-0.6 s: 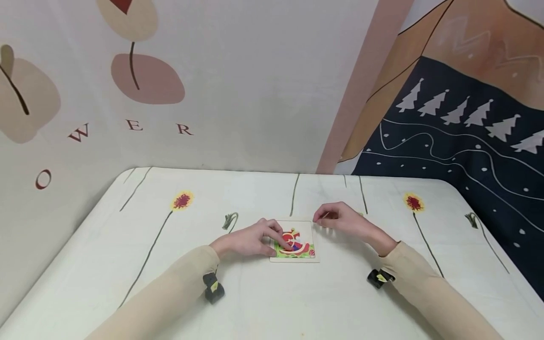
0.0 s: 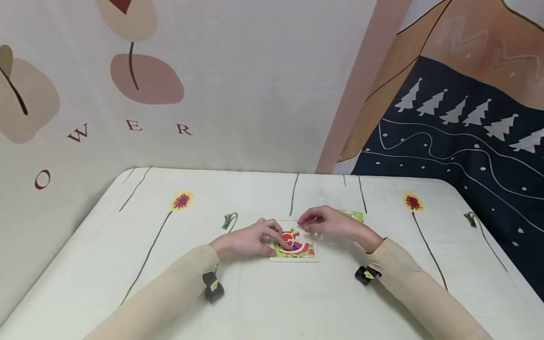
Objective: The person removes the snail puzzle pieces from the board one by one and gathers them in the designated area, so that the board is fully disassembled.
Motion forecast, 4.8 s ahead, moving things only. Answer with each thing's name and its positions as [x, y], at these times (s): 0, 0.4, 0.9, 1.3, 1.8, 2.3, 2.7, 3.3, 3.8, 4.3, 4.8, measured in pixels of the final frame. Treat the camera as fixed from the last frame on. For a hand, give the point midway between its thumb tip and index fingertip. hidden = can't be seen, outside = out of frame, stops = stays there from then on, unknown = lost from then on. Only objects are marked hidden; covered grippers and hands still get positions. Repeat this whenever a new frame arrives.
red snail shell center puzzle piece: [293, 236] [293, 236] [293, 236] [293, 236] [294, 236] [297, 235] [305, 236] [324, 234] [334, 229] [342, 227] [345, 227]
right hand: [295, 227] [289, 229] [289, 230] [289, 229] [290, 229] [296, 228] [303, 230] [321, 225] [331, 221] [337, 221] [340, 221]

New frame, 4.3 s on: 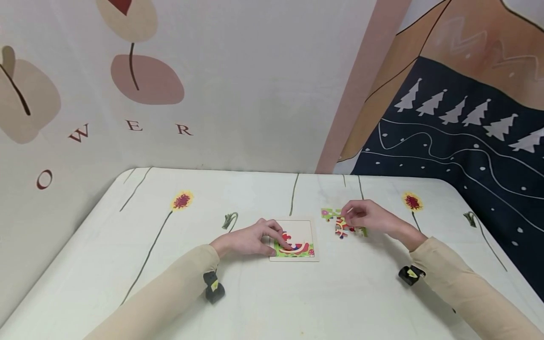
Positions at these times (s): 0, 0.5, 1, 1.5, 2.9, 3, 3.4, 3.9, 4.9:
right hand: [337, 220] [340, 221] [339, 221] [339, 222] [321, 228] [319, 229] [305, 233] [287, 234] [280, 237]

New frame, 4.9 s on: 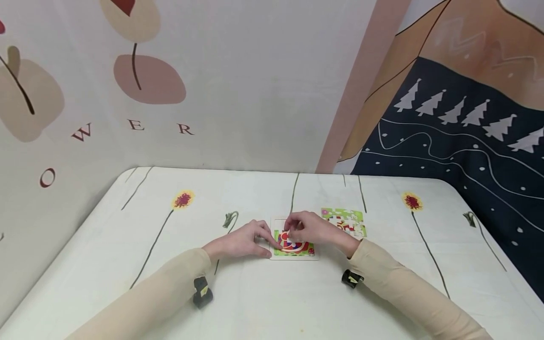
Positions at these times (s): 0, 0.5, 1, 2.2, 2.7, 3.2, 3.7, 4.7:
green and red edge puzzle piece: [282, 236] [282, 235] [284, 233] [310, 228] [325, 224] [330, 224] stops
right hand: [280, 236] [278, 234] [278, 230] [306, 223] [321, 219] [325, 220] stops

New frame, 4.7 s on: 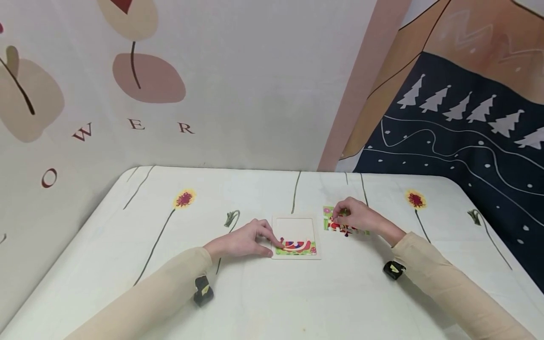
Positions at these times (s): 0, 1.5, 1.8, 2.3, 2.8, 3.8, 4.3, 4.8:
corner puzzle piece with pink flower: [310, 247] [310, 247] [310, 247] [310, 247] [311, 246] [325, 242] [339, 239] [353, 238]
left hand: [269, 253] [286, 247] stops
right hand: [327, 221] [307, 236] [306, 240] [305, 242] [305, 240] [321, 235] [337, 231] [350, 231]

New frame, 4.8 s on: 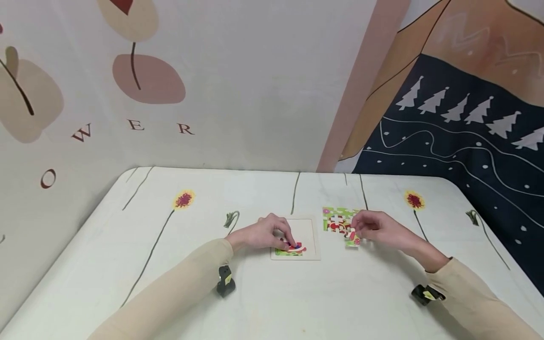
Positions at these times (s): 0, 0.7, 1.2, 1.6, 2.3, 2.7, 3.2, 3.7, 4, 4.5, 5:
corner puzzle piece with pink flower: [353, 239] [364, 241] [365, 243] stops
left hand: [284, 249] [284, 249] [284, 249] [284, 249] [282, 247] [274, 242] stops
right hand: [349, 231] [358, 235] [358, 237] [357, 237] [342, 235] [323, 236] [307, 241] [296, 243] stops

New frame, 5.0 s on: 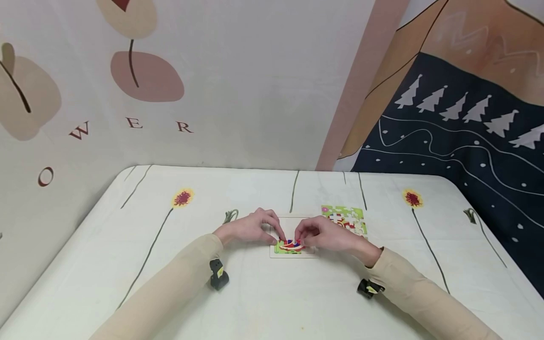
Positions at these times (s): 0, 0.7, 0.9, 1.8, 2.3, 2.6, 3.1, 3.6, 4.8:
puzzle piece with blue and red stripes: [292, 246] [307, 243] [313, 241] [340, 237] [345, 238] [345, 239] [345, 239] [345, 240] hidden
right hand: [292, 242] [306, 238] [313, 237] [338, 232] [343, 233] [343, 235] [342, 235] [341, 236] [315, 237]

